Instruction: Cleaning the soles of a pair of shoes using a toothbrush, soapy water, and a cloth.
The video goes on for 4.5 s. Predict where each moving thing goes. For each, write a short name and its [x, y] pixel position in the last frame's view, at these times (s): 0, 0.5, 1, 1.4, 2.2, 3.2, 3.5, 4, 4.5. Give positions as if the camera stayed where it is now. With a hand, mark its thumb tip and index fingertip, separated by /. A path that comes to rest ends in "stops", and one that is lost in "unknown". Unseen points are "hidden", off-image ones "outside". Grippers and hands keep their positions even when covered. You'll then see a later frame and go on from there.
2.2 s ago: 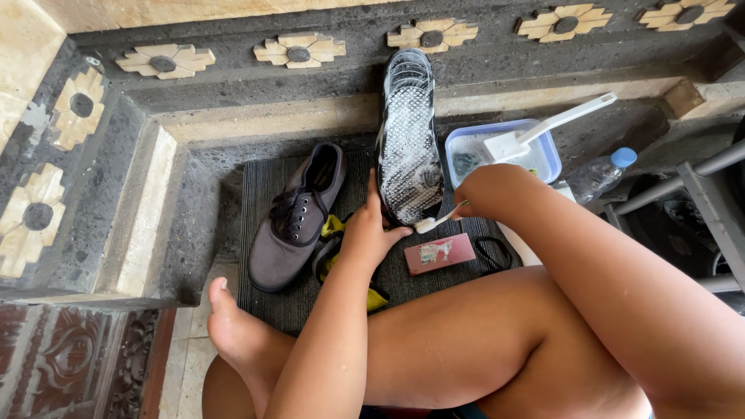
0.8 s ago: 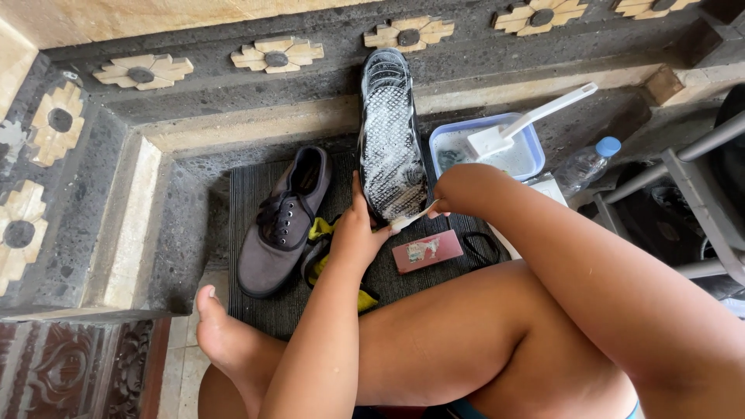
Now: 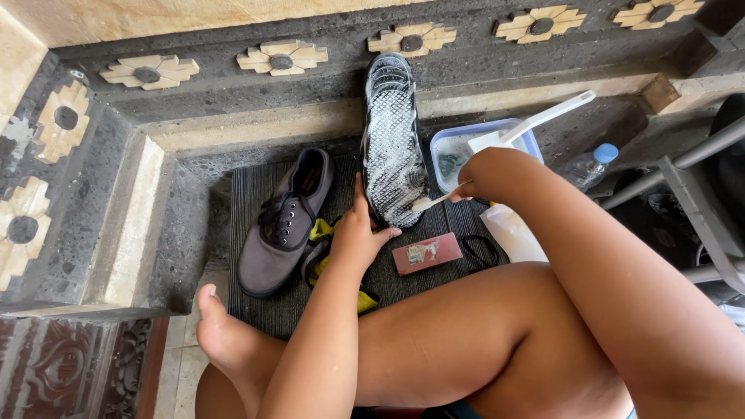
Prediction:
white and green toothbrush: [447, 196] [422, 209] [412, 219] [426, 218] [440, 206] [423, 185] [429, 211] [435, 201] [420, 201]
right hand: [460, 194]/[465, 190] [430, 202]/[444, 202] [421, 217]/[442, 220] [436, 219]/[454, 221] [448, 204]/[457, 197] [428, 187]/[435, 179] [435, 210]/[440, 206] [445, 197]/[451, 191] [427, 201]/[434, 198]

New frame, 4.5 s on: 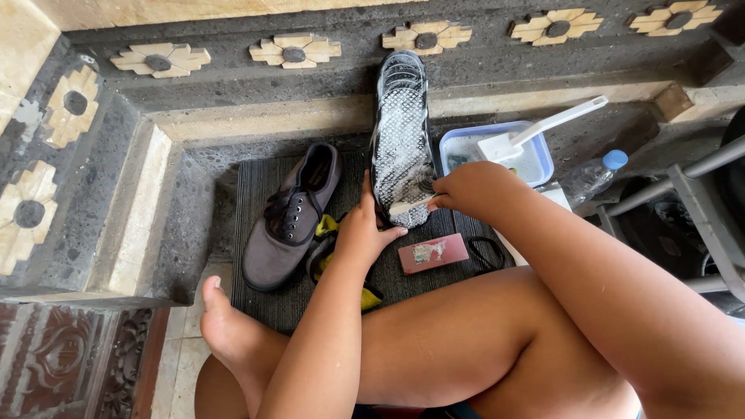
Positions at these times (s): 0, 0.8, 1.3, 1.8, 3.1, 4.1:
white and green toothbrush: [427, 200] [443, 204] [425, 161] [431, 208] [438, 138] [448, 132]
left hand: [402, 231]/[363, 174] [404, 231]/[363, 173] [402, 233]/[362, 174] [400, 235]/[362, 174] [399, 233]/[362, 172] [404, 205]/[361, 168]
right hand: [435, 201]/[442, 197] [455, 198]/[456, 190] [427, 167]/[448, 161] [435, 206]/[453, 200] [438, 143]/[464, 161] [453, 135]/[472, 139]

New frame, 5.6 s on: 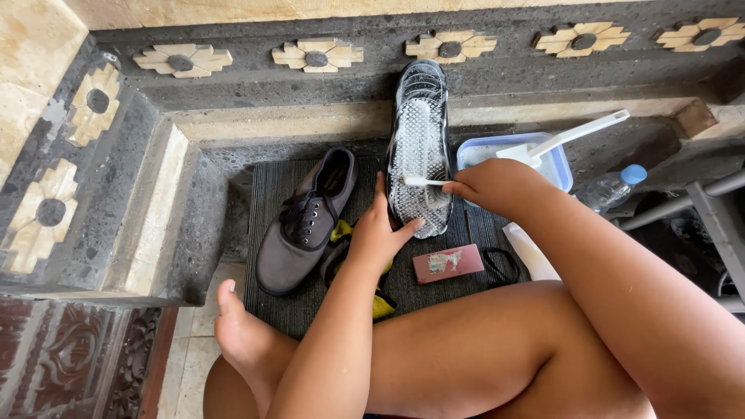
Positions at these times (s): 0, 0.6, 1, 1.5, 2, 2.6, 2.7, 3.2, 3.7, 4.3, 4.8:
white and green toothbrush: [446, 183] [462, 84] [443, 90] [443, 98] [451, 92] [460, 97] [456, 115] [447, 127] [467, 133] [507, 173] [506, 177]
right hand: [445, 185]/[469, 194] [464, 93]/[484, 108] [446, 100]/[465, 118] [469, 126]/[473, 106] [461, 122]/[459, 103] [474, 126]/[471, 111] [470, 142]/[468, 127] [461, 149]/[460, 137] [483, 153]/[481, 138] [515, 181]/[525, 188] [519, 186]/[526, 187]

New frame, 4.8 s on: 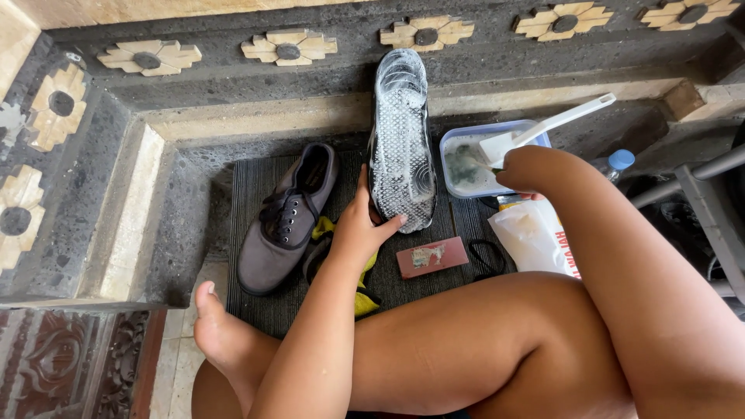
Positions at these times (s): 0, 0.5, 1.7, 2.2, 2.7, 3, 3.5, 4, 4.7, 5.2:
white and green toothbrush: [491, 168] [495, 158] [438, 99] [426, 113] [426, 115] [431, 84] [435, 85] [433, 97] [434, 123] [427, 125]
right hand: [503, 177]/[512, 177] [505, 165]/[512, 171] [459, 129]/[459, 102] [439, 136]/[439, 123] [441, 139]/[440, 126] [445, 110]/[443, 97] [448, 110]/[447, 97] [445, 121]/[445, 108] [450, 148]/[450, 137] [443, 147]/[444, 138]

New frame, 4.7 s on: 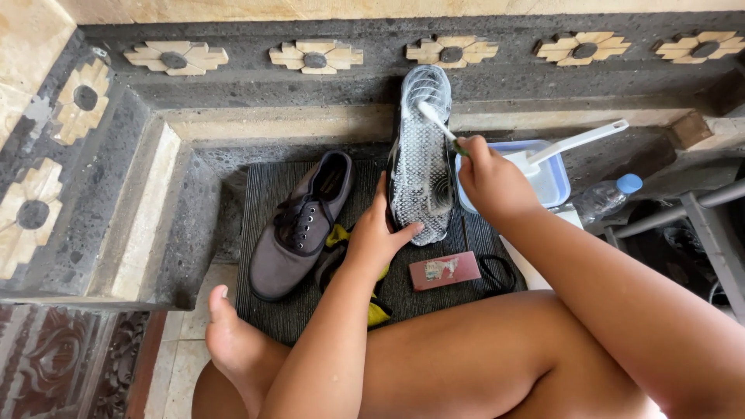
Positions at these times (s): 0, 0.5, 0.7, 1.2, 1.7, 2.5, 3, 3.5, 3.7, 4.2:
white and green toothbrush: [452, 137] [445, 139] [452, 111] [466, 110] [463, 127] [484, 99] [496, 113] [510, 155] [496, 189] [487, 194]
left hand: [423, 229]/[382, 174] [422, 226]/[381, 174] [422, 227]/[381, 175] [422, 227]/[382, 174] [419, 226]/[388, 187] [410, 220]/[395, 188] [409, 219]/[393, 208] [406, 214]/[389, 200] [415, 217]/[395, 204] [402, 216]/[371, 188]
right hand: [466, 162]/[467, 151] [460, 161]/[461, 153] [463, 137]/[463, 126] [476, 135]/[475, 125] [469, 148]/[470, 136] [497, 124]/[499, 116] [500, 134]/[502, 124] [521, 171]/[527, 179] [513, 196]/[514, 191] [497, 202]/[504, 181]

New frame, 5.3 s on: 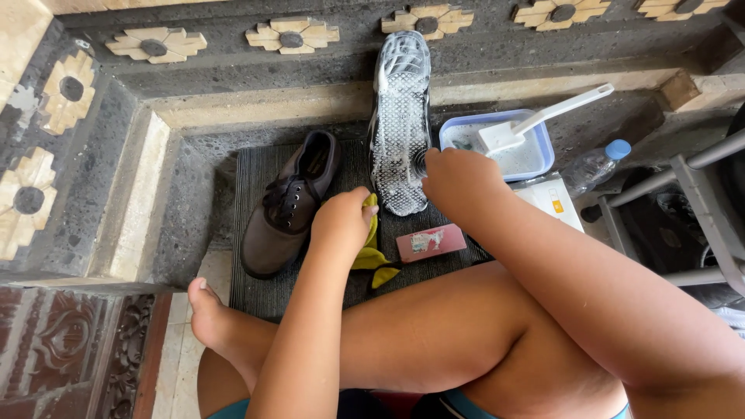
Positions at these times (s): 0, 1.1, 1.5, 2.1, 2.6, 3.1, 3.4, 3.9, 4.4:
grey and yellow cloth: [368, 247] [358, 255] [352, 244] [390, 237] [335, 208] [315, 182] [329, 173] [361, 204] [410, 208]
left hand: [372, 208]/[369, 200] [305, 171]/[315, 169] [311, 174]/[327, 152] [373, 188]/[389, 169] [344, 158]/[360, 162] [279, 173]/[298, 176] [294, 151]/[310, 161] [353, 171]/[364, 165] [386, 173]/[392, 148]
right hand: [436, 174]/[442, 162] [383, 225]/[387, 237] [367, 201]/[355, 184] [440, 114]/[419, 137] [384, 298]/[339, 206] [356, 248]/[333, 193] [408, 184]/[386, 169] [394, 197]/[367, 134] [442, 117]/[429, 120]

